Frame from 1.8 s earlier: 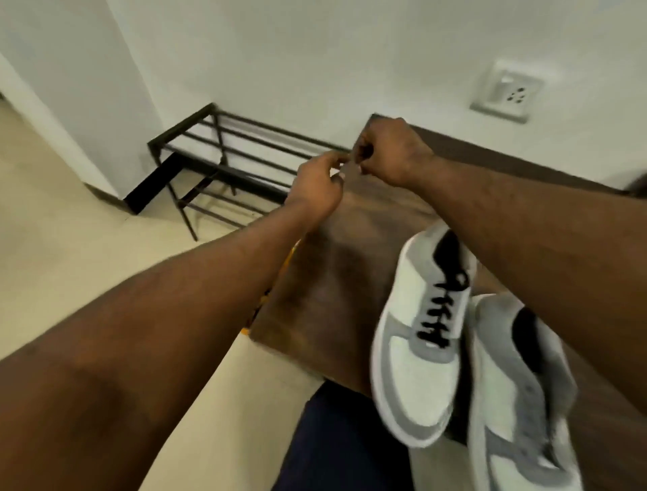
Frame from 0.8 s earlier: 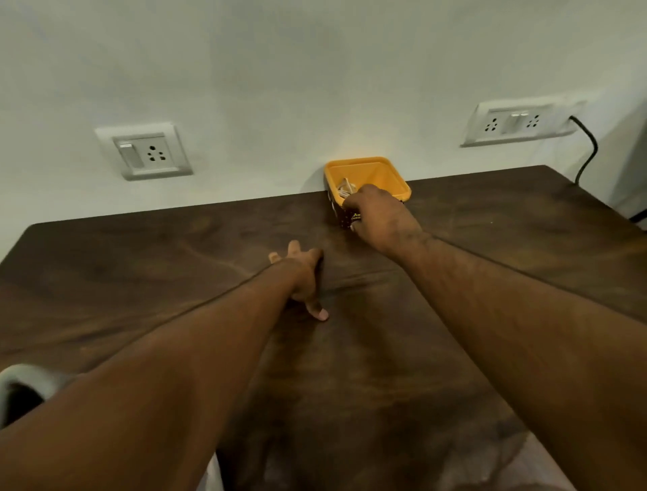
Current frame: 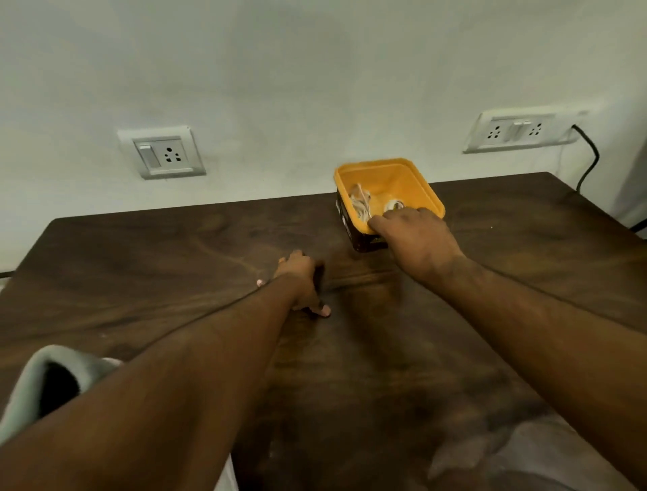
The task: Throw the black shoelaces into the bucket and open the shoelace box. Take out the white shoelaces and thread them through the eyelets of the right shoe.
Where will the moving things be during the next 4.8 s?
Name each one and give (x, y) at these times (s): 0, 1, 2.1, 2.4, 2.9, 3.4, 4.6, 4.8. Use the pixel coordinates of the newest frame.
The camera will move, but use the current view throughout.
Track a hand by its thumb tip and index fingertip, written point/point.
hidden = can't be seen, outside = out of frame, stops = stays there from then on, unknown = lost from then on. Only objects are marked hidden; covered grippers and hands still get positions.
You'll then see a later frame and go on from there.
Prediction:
orange and brown plastic box: (387, 200) (456, 461) outside stops
white shoelace: (360, 201) (411, 469) hidden hidden outside outside outside outside
white and grey sneaker without black lace: (227, 476) (227, 476) (227, 476) (227, 476) (227, 476) (232, 483) (245, 473) (246, 477)
left hand: (329, 317)/(319, 265) (379, 426)/(350, 394) unknown
right hand: (391, 230)/(373, 222) (421, 422)/(414, 399) unknown

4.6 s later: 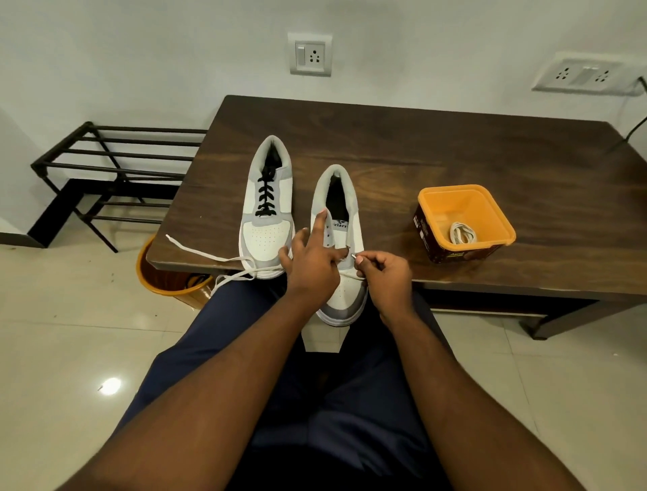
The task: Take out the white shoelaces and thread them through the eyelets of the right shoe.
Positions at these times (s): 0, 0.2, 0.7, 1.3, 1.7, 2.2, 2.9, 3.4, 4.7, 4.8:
white shoelace: (258, 269) (258, 270) (252, 273) (328, 240) (321, 192) (330, 237) (333, 215) (343, 221) (343, 231) (342, 232)
left hand: (335, 258)/(350, 253) (343, 255)/(349, 250) (344, 250)/(343, 247) (312, 232)/(322, 232) (264, 108)/(281, 100) (324, 210)/(331, 212) (350, 256)/(340, 259) (323, 160)/(333, 167) (330, 271)/(333, 277) (336, 258)/(333, 264)
right hand: (359, 258)/(355, 256) (358, 256)/(353, 256) (356, 257)/(352, 253) (341, 248)/(349, 255) (343, 256)/(359, 259) (341, 254)/(350, 253) (353, 254)/(353, 251) (354, 255)/(353, 251) (360, 274)/(350, 251) (360, 278)/(348, 255)

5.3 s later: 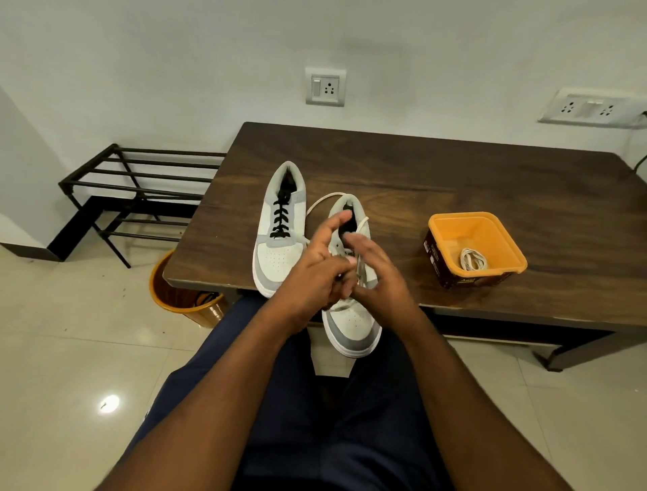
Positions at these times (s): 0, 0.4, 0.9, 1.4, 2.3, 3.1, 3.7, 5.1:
white shoelace: (360, 263) (357, 237) (339, 282) (337, 284) (339, 294) (354, 257) (355, 256) (343, 298)
white and grey sneaker without black lace: (352, 283) (352, 283) (352, 283) (352, 283) (344, 271) (342, 273) (344, 273) (347, 278)
left hand: (347, 256)/(354, 211) (334, 273)/(339, 218) (322, 277)/(320, 255) (318, 281)/(323, 279) (329, 280)/(329, 278) (330, 284)/(335, 289) (331, 284)/(332, 290) (337, 285)/(340, 258)
right hand: (335, 284)/(342, 236) (328, 283)/(324, 254) (348, 284)/(341, 275) (353, 284)/(342, 271) (352, 283)/(350, 276) (344, 291)/(346, 275) (346, 291)/(346, 272) (346, 282)/(340, 274)

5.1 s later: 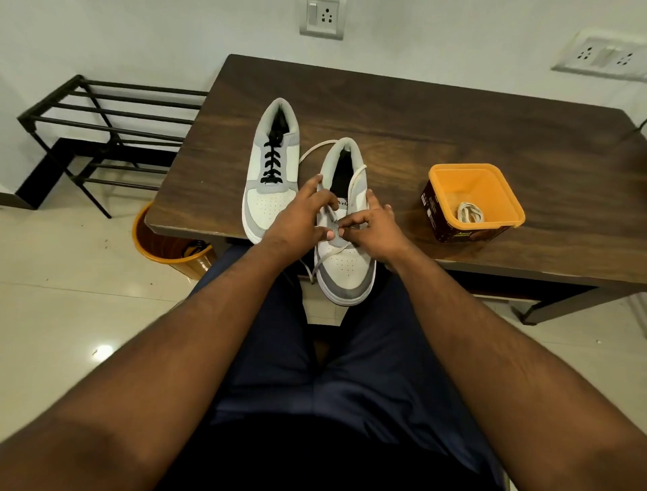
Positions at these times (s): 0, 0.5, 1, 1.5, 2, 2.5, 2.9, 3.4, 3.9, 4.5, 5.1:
white shoelace: (337, 248) (344, 216) (351, 206) (335, 208) (347, 187) (352, 226) (345, 237) (354, 208) (343, 180) (355, 187) (357, 191)
left hand: (332, 234)/(336, 206) (341, 250)/(329, 213) (347, 246)/(332, 211) (347, 243)/(329, 212) (352, 237)/(332, 210) (349, 241)/(355, 194) (339, 241)/(358, 203) (347, 244)/(343, 196) (347, 244)/(335, 209) (351, 246)/(340, 213) (370, 167)/(346, 181)
right hand: (341, 231)/(335, 223) (357, 179)/(361, 180) (351, 169)/(345, 145) (344, 210)/(336, 177) (354, 131)/(337, 121) (361, 238)/(357, 231) (355, 252)/(357, 256) (358, 194)/(354, 192) (339, 198)/(339, 203) (369, 158)/(357, 157) (367, 170)/(362, 181)

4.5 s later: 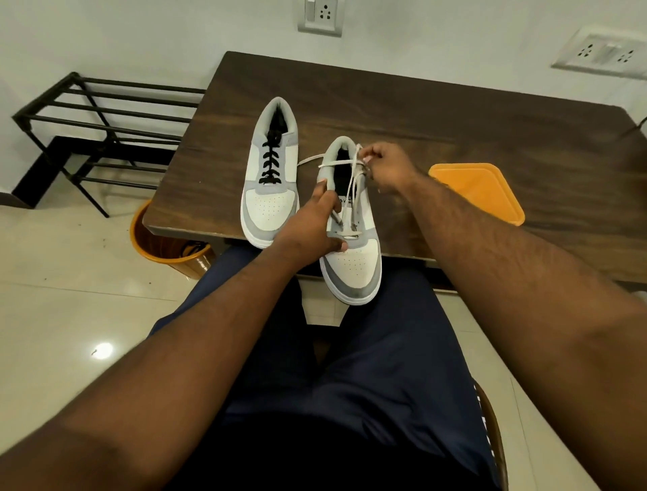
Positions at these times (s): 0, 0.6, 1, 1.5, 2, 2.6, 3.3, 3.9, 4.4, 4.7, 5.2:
white shoelace: (354, 187) (356, 191) (353, 176) (339, 136) (353, 112) (371, 72) (335, 130) (348, 217) (346, 218) (345, 201) (332, 192)
left hand: (350, 248)/(340, 215) (370, 168)/(345, 182) (364, 134)/(358, 142) outside/(352, 10) outside outside outside (350, 223)/(363, 180) (348, 244)/(337, 164) (347, 244)/(339, 166) (348, 243)/(337, 184)
right hand: (369, 158)/(356, 158) (367, 171)/(362, 181) (355, 157)/(360, 159) (354, 161)/(347, 158) outside outside outside (364, 233)/(358, 229) (359, 230)/(360, 236) (348, 226)/(347, 227) (340, 207)/(338, 196)

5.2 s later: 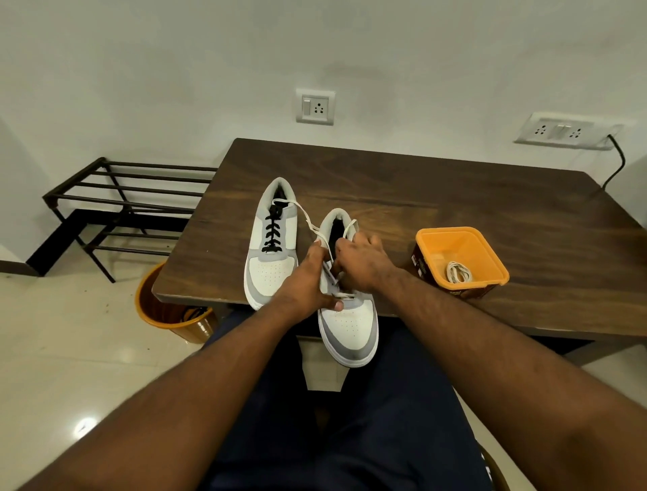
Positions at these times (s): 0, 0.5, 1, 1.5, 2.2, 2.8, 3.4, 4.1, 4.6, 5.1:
white shoelace: (329, 258) (340, 259) (343, 265) (354, 293) (349, 291) (354, 282) (349, 282) (346, 268) stops
left hand: (345, 306)/(332, 252) (345, 306)/(335, 260) (334, 291)/(336, 290) (352, 286)/(358, 279) (339, 290)/(338, 294) (355, 284)/(355, 280) (344, 284)/(345, 289) (348, 290)/(346, 295) (352, 289)/(348, 297) (353, 286)/(342, 294)
right hand: (336, 272)/(334, 261) (341, 244)/(338, 235) (350, 250)/(371, 262) (354, 284)/(353, 288) (355, 290)/(352, 288) (358, 270)/(362, 285) (351, 283)/(355, 284) (362, 288)/(357, 284) stops

